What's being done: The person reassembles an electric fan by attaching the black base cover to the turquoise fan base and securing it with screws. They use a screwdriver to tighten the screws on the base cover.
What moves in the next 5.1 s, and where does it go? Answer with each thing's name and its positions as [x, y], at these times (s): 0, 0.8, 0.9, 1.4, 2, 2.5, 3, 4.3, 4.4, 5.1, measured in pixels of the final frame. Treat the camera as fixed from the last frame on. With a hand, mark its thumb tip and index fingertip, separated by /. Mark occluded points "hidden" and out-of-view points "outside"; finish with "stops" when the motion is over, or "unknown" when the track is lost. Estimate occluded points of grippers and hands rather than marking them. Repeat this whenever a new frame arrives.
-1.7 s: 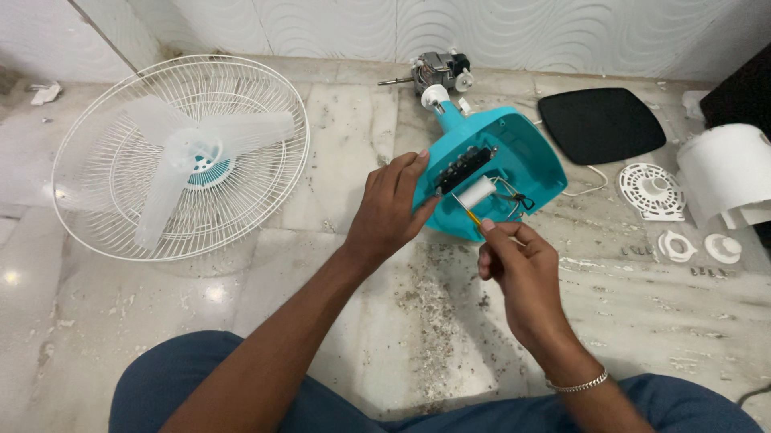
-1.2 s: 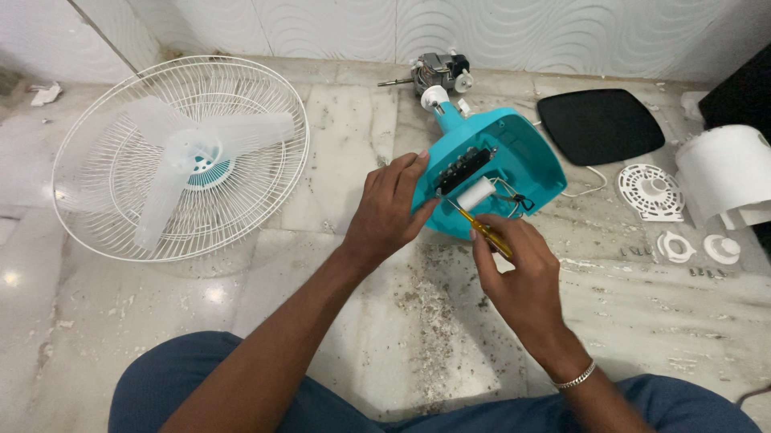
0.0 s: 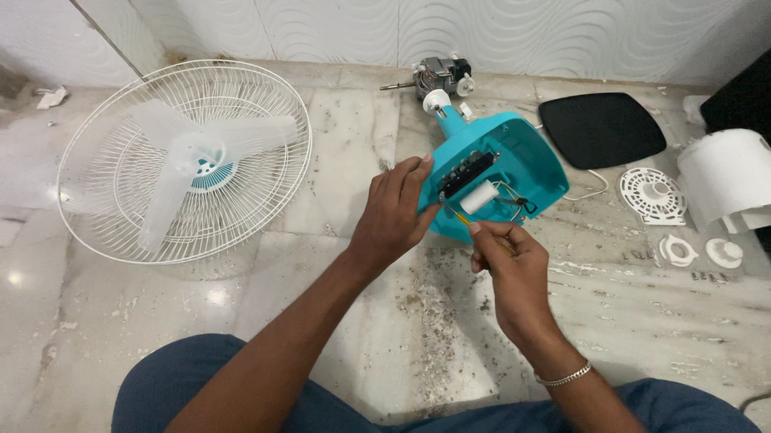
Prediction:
turquoise fan base with motor: [487, 170] [488, 170] [488, 171] [487, 171] [488, 172] [488, 170] [490, 171] [447, 190] stops
yellow-handled screwdriver: [467, 223] [474, 229] [474, 229] [468, 225] [462, 222] [460, 221] [475, 225] [573, 257] [575, 261] hidden
left hand: [437, 209]/[427, 157] [438, 209]/[428, 158] [439, 208]/[429, 158] [438, 209]/[428, 157] [433, 203]/[431, 159] [426, 205]/[432, 159] [447, 211]/[435, 161] [389, 138]/[388, 156] [385, 138]/[378, 151] [370, 138]/[364, 158]
right hand: [476, 229]/[472, 232] [472, 239]/[477, 222] [471, 240]/[474, 223] [468, 240]/[472, 225] [464, 241]/[469, 227] [458, 236]/[465, 224] [490, 220]/[477, 232] [576, 270]/[586, 263] [578, 272]/[588, 271] [525, 207]/[540, 182]

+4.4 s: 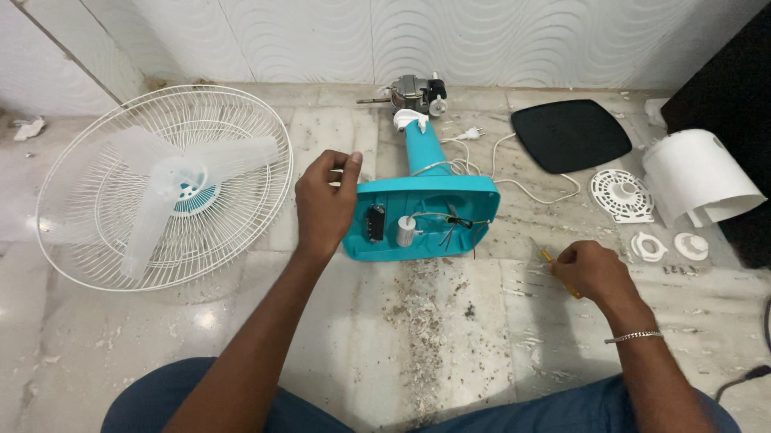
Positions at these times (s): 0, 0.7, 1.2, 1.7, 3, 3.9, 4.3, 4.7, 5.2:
turquoise fan base with motor: [423, 200] [421, 199] [424, 205] [434, 207] [432, 204] [436, 205] [440, 207] [442, 204] [446, 203]
left hand: [357, 154]/[352, 167] [343, 155]/[339, 174] [380, 181]/[386, 182] [392, 239]/[378, 220] [369, 204]/[366, 188] [371, 202]/[373, 199] [371, 191]/[370, 195] [377, 189]/[367, 217] [382, 196]/[385, 213]
right hand: [554, 271]/[564, 269] [496, 212]/[508, 187] [489, 223]/[491, 196] [500, 219]/[505, 199] [431, 247]/[436, 235] [428, 229]/[435, 228] [523, 200]/[538, 180] [523, 208]/[518, 178] [525, 207]/[521, 179]

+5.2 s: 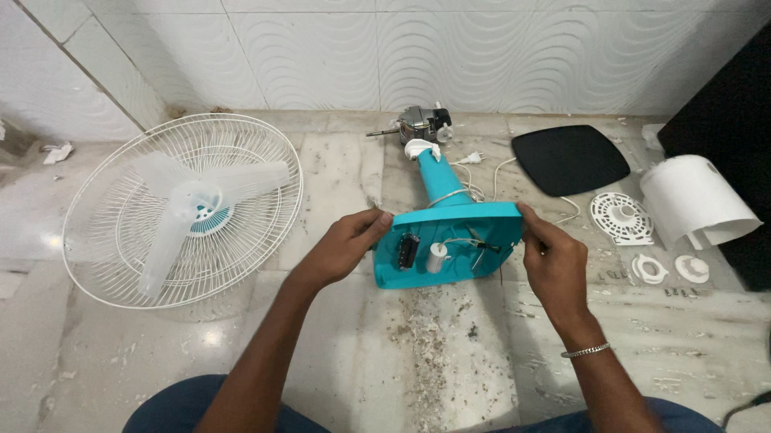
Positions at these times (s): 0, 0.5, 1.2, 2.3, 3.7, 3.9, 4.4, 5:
turquoise fan base with motor: [448, 225] [444, 224] [448, 218] [445, 211] stops
black base cover: [570, 160] [570, 160] [570, 160] [566, 150] [631, 171] [618, 172] [606, 179] [583, 196]
left hand: [388, 218]/[391, 234] [390, 201]/[390, 197] [406, 213]/[410, 203] [402, 211]/[407, 209] [391, 209]/[396, 205] [389, 204]/[395, 197] [399, 211]/[389, 183] [393, 207]/[395, 198]
right hand: [524, 229]/[519, 203] [552, 215]/[554, 199] [562, 199]/[565, 193] [551, 184]/[555, 179] [637, 241]/[638, 230] [624, 244]/[630, 226] [618, 243]/[623, 225] [607, 243]/[614, 236]

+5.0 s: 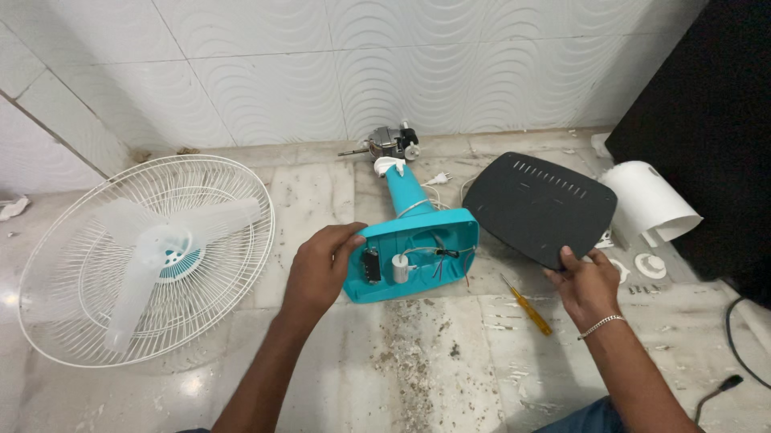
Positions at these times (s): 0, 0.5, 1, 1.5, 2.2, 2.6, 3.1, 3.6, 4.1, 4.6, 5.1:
black base cover: [538, 209] [536, 201] [534, 192] [478, 226] [502, 228] [505, 245] [448, 297] [442, 300] [448, 304] [464, 251] [575, 225]
left hand: [359, 237]/[361, 227] [351, 230]/[354, 223] [342, 224]/[349, 218] [345, 228]/[357, 231] [367, 245]/[359, 223] [344, 259]/[351, 227] [388, 320]/[377, 315] [404, 307]/[400, 291] [394, 306]/[390, 287] [400, 297]/[403, 281] [312, 246]/[300, 222]
right hand: [567, 251]/[573, 244] [561, 250]/[566, 243] [559, 248]/[561, 236] [529, 251]/[526, 236] [553, 247]/[552, 228] [554, 267]/[554, 244] [510, 293]/[499, 278] [504, 294]/[499, 285] [493, 335]/[489, 307] [497, 306]/[490, 304] [622, 260]/[621, 248]

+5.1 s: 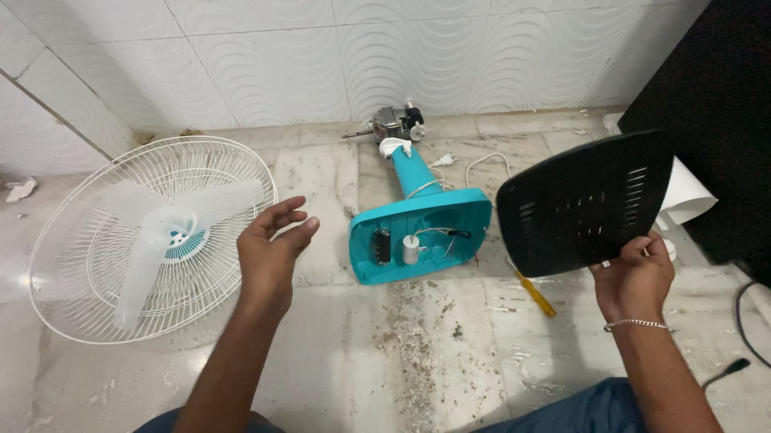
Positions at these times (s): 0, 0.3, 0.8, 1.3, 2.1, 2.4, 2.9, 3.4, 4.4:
black base cover: [583, 204] [622, 196] [554, 200] [448, 266] [446, 261] [435, 254] [422, 246] stops
left hand: [315, 225]/[303, 201] [303, 224]/[298, 207] [304, 212]/[308, 207] [392, 265]/[387, 246] [379, 285]/[365, 281] [369, 269]/[354, 266] [358, 258]/[345, 259] [354, 250]/[345, 250] [353, 243]/[346, 209]
right hand: [631, 241]/[630, 228] [644, 251]/[640, 243] [625, 228]/[619, 216] [524, 238]/[518, 232] [492, 253]/[506, 243] [477, 245]/[501, 231] [469, 240]/[498, 227] [472, 237]/[497, 224] [477, 233]/[493, 226]

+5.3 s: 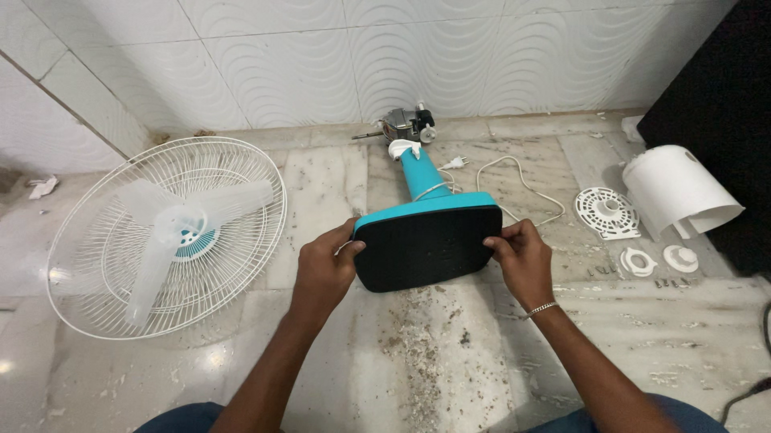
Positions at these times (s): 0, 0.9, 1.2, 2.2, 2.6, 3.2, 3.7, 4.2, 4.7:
black base cover: [428, 248] [426, 249] [426, 249] [426, 249] [429, 249] [430, 249] [429, 250] [421, 248] [412, 250]
left hand: [361, 242]/[360, 217] [382, 246]/[361, 221] [381, 247]/[360, 229] [381, 247]/[360, 233] [392, 267]/[362, 223] [392, 261]/[364, 244] [391, 262]/[364, 245] [384, 259]/[358, 242] [373, 260]/[349, 236]
right hand: [490, 238]/[502, 239] [492, 234]/[506, 233] [493, 235]/[506, 234] [489, 235]/[494, 208] [492, 235]/[495, 205] [487, 240]/[498, 213] [464, 264]/[488, 219] [464, 263]/[492, 221] [487, 229]/[471, 230]

